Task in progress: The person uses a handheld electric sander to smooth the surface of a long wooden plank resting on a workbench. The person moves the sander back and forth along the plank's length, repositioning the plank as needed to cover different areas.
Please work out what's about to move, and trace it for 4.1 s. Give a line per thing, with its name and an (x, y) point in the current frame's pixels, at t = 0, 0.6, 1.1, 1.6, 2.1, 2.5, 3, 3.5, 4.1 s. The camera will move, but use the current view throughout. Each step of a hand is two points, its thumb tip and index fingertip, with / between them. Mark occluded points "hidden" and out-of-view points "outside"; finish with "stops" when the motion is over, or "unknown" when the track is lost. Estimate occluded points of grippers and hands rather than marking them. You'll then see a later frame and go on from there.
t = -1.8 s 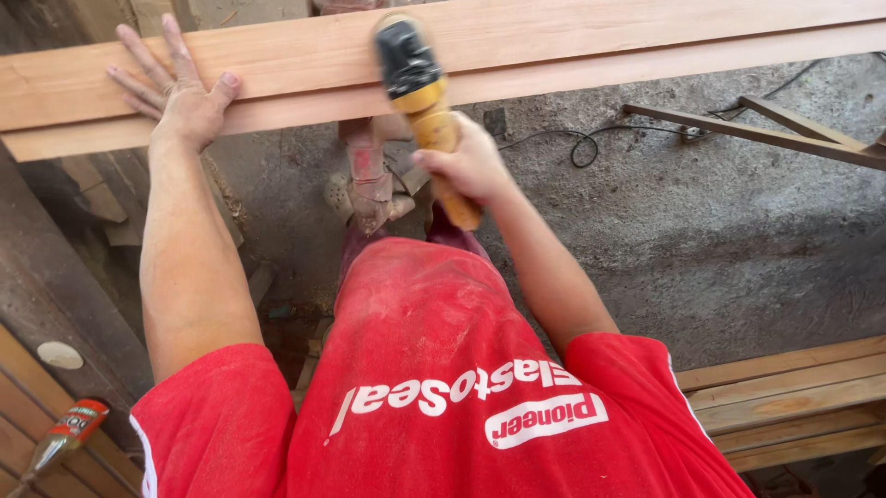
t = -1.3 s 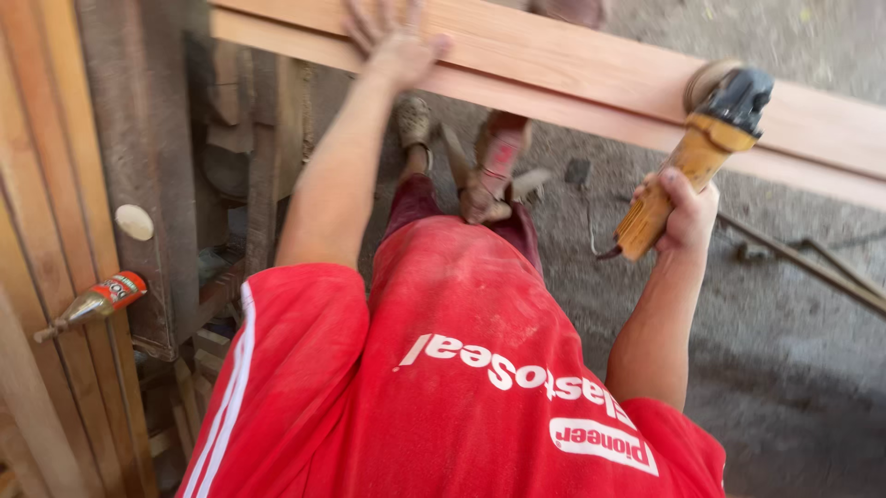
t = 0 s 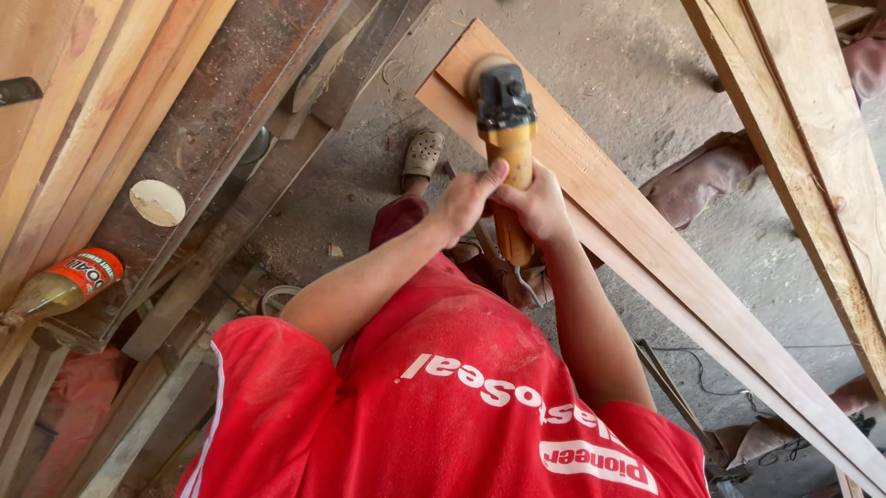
yellow and black electric sander: (508, 145) (474, 112) (585, 225) (593, 219) (645, 265) (671, 284) (604, 261) (529, 172) (534, 169)
left hand: (498, 163)/(517, 187) (465, 131)/(489, 162) (584, 240)/(572, 251) (584, 231)/(576, 253) (641, 269)/(625, 285) (670, 291)/(633, 298) (604, 272)/(589, 280) (522, 185)/(530, 204) (525, 181)/(538, 201)
right hand: (492, 186)/(496, 171) (462, 158)/(470, 141) (568, 257)/(571, 238) (577, 257)/(580, 234) (633, 288)/(636, 272) (657, 303)/(655, 292) (588, 287)/(589, 271) (516, 209)/(523, 191) (517, 205)/(523, 184)

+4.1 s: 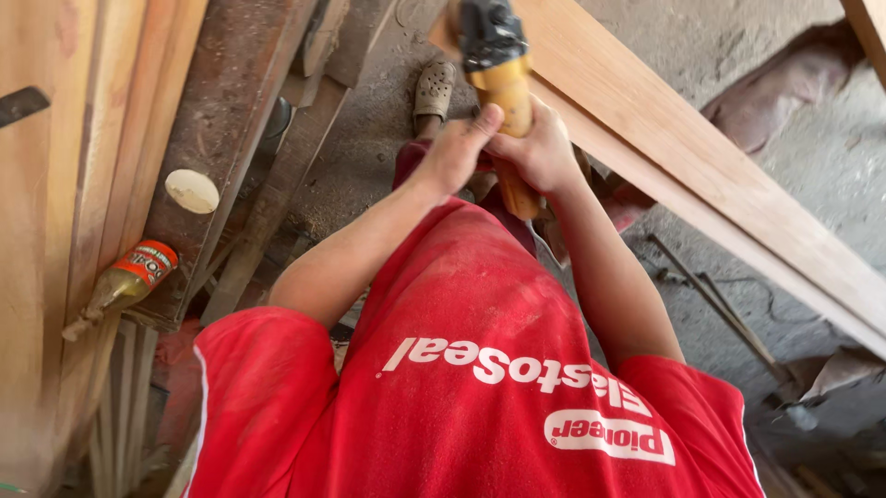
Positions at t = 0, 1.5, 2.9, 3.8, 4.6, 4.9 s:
yellow and black electric sander: (503, 91) (525, 97) (612, 149) (605, 160) (600, 127) (540, 83)
left hand: (490, 107)/(517, 129) (519, 108)/(533, 137) (609, 169)/(572, 194) (603, 174)/(590, 195) (595, 139)/(568, 171) (527, 95)/(526, 135)
right hand: (487, 137)/(494, 112) (512, 140)/(514, 118) (589, 187)/(588, 169) (589, 193)/(593, 170) (579, 159)/(582, 140) (523, 124)/(530, 99)

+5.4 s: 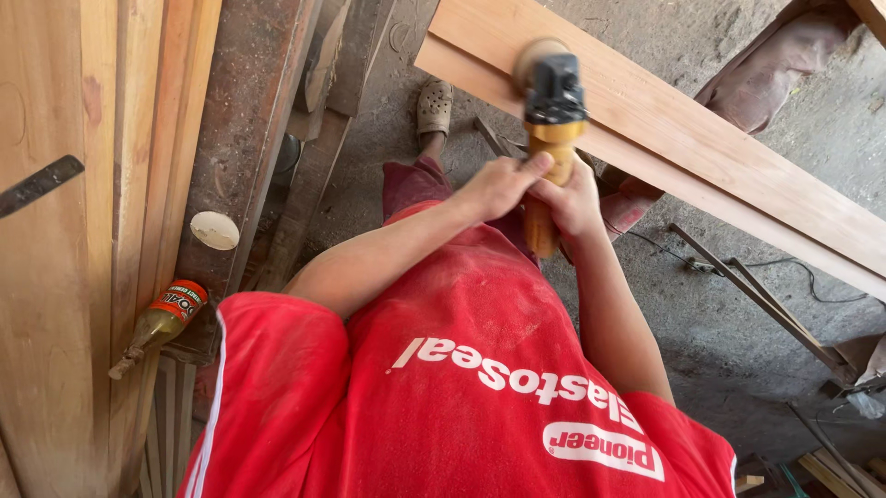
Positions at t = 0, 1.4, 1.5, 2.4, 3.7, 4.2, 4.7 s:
yellow and black electric sander: (551, 141) (637, 211) (647, 211) (648, 230) (714, 262) (666, 237) (638, 230)
left hand: (545, 160)/(536, 183) (637, 220)/(616, 241) (647, 223)/(624, 239) (563, 117)/(563, 46) (552, 113)/(562, 45) (563, 91)/(565, 15) (566, 93)/(579, 18)
right hand: (531, 179)/(534, 157) (617, 236)/(624, 217) (626, 239)/(632, 220) (621, 247)/(628, 234) (700, 266)/(698, 256) (645, 252)/(647, 235) (617, 253)/(622, 238)

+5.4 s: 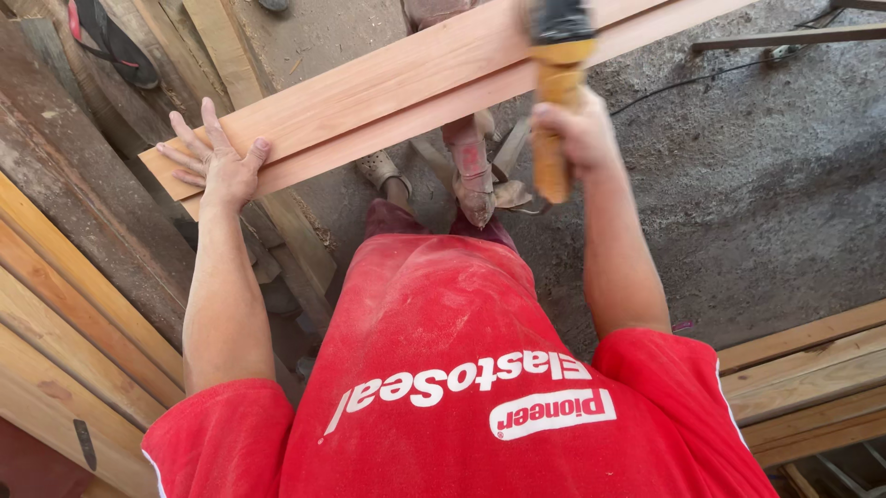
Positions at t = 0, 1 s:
yellow and black electric sander: (559, 72) (567, 96)
left hand: (273, 142)/(204, 100) (265, 123)/(212, 98)
right hand: (537, 112)/(543, 94) (553, 132)/(557, 109)

